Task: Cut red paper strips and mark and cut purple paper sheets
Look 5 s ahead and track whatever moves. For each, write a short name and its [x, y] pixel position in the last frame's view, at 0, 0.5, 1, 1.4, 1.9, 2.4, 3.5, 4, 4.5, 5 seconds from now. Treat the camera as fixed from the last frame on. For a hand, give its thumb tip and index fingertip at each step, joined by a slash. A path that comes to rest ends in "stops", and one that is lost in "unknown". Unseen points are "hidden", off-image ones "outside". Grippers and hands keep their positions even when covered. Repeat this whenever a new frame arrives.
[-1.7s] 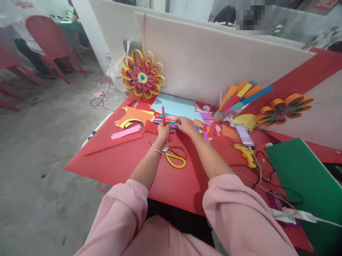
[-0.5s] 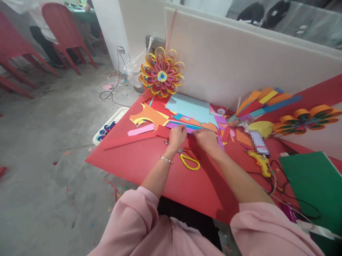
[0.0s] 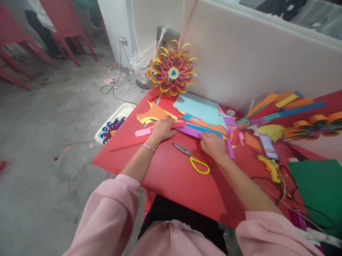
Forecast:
short red paper strip: [178, 125] [176, 117] [172, 112] [169, 112] [169, 113] [164, 103] [186, 122] [182, 112] [167, 100] [166, 100]
large purple paper sheet: [191, 132] [189, 127] [192, 125] [206, 128] hidden hidden [198, 121] [200, 122] [194, 119] [194, 119]
stack of multicolored paper sheets and scraps: [199, 124] [195, 121] [193, 120] [194, 119] [197, 131] [196, 125] hidden hidden hidden hidden
left hand: [174, 130]/[175, 122] [170, 124]/[171, 118] [167, 121]/[166, 113] [164, 120]/[165, 117] [164, 119]/[164, 117] [160, 112]/[163, 112] [172, 126]/[173, 123] [169, 121]/[169, 123] [162, 112]/[163, 120] [162, 112]/[164, 119]
right hand: [203, 139]/[199, 135] [202, 131]/[199, 130] [209, 129]/[207, 128] [233, 132]/[230, 129] unknown

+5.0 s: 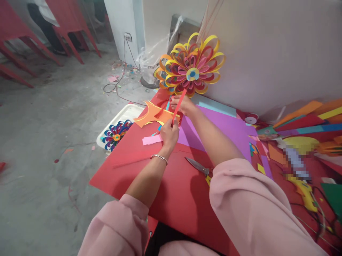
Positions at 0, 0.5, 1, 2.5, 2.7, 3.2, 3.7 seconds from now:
short red paper strip: [179, 105] [182, 105] [183, 105] [197, 123] [219, 151] [215, 178] [210, 170]
large purple paper sheet: [215, 131] [215, 131] [215, 131] [221, 134] [238, 142] [272, 175] [255, 170]
left hand: [173, 119]/[176, 128] [175, 119]/[176, 129] [175, 119]/[176, 128] [185, 130]/[183, 131] [203, 154]/[205, 148] [209, 184]/[207, 168] [203, 183]/[198, 169]
right hand: [170, 98]/[172, 98] [170, 110]/[165, 107] [173, 105]/[167, 101] [243, 154]/[247, 151] [263, 163]/[261, 159] [301, 201]/[294, 185] [275, 194]/[273, 188]

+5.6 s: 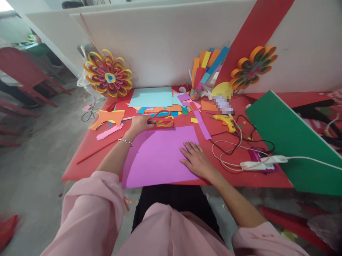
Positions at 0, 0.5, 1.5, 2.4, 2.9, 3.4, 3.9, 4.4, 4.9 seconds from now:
short red paper strip: [162, 123] [164, 104] [162, 129] [165, 130] stops
scissors with red and yellow handles: [159, 122] [160, 112] stops
left hand: [153, 124]/[149, 125] [155, 109]/[154, 107] [151, 133]/[154, 125] [151, 129]/[151, 127] stops
right hand: [181, 160]/[179, 149] [180, 148]/[176, 144] [171, 130]/[171, 126] [177, 127]/[178, 122] stops

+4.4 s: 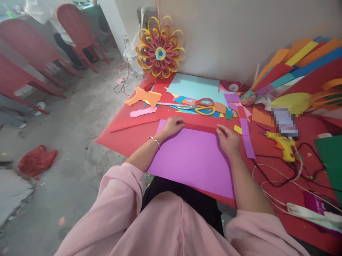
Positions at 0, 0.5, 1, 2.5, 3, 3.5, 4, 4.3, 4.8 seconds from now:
short red paper strip: [200, 128] [200, 127] [200, 126] [205, 130] [205, 131] [209, 135] [211, 138] [214, 154] [219, 156]
left hand: [182, 125]/[185, 125] [182, 122]/[185, 122] [181, 121]/[185, 121] [193, 138]/[194, 137] [193, 138]/[193, 137] [192, 137]/[195, 133] [191, 137]/[191, 133] [188, 137]/[190, 132] [193, 140]/[194, 138]
right hand: [218, 130]/[217, 125] [219, 129]/[217, 125] [220, 129]/[218, 125] [221, 134]/[219, 128] [214, 144]/[216, 136] [214, 156]/[218, 157] [204, 159]/[215, 147] [206, 173]/[213, 158] [208, 175]/[213, 161]

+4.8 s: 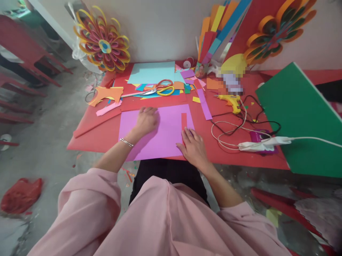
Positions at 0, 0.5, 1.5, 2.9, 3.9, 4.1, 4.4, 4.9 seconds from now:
short red paper strip: [184, 127] [187, 132] [189, 138] [175, 124] [155, 122] [139, 120] [112, 123] [110, 123]
left hand: [159, 120]/[162, 118] [186, 135]/[187, 125] [185, 131]/[188, 126] [157, 119]/[159, 115] [138, 119]/[137, 117] [119, 124]/[119, 121] [94, 131]/[92, 129] [92, 133]/[91, 134]
right hand: [177, 144]/[181, 132] [204, 146]/[201, 130] [192, 163]/[188, 163] [191, 131]/[194, 128] [169, 124]/[171, 121] [150, 117]/[152, 114] [123, 115]/[126, 110] [119, 115]/[124, 111]

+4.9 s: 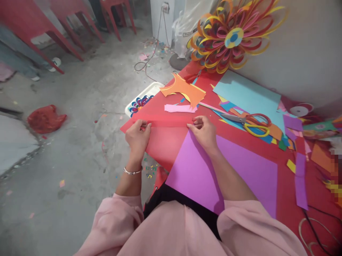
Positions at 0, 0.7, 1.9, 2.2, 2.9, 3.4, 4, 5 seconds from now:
bundle of pink paper strips: [181, 108] [181, 108] [178, 105] [177, 116] [190, 91] [189, 96] [178, 114] [183, 106]
right hand: [187, 123]/[193, 120] [190, 118]/[189, 117] [178, 112]/[181, 108] [179, 120]/[180, 117] [181, 97]/[182, 93] [182, 103]/[183, 101] [184, 121]/[190, 119] [189, 114]/[189, 112]

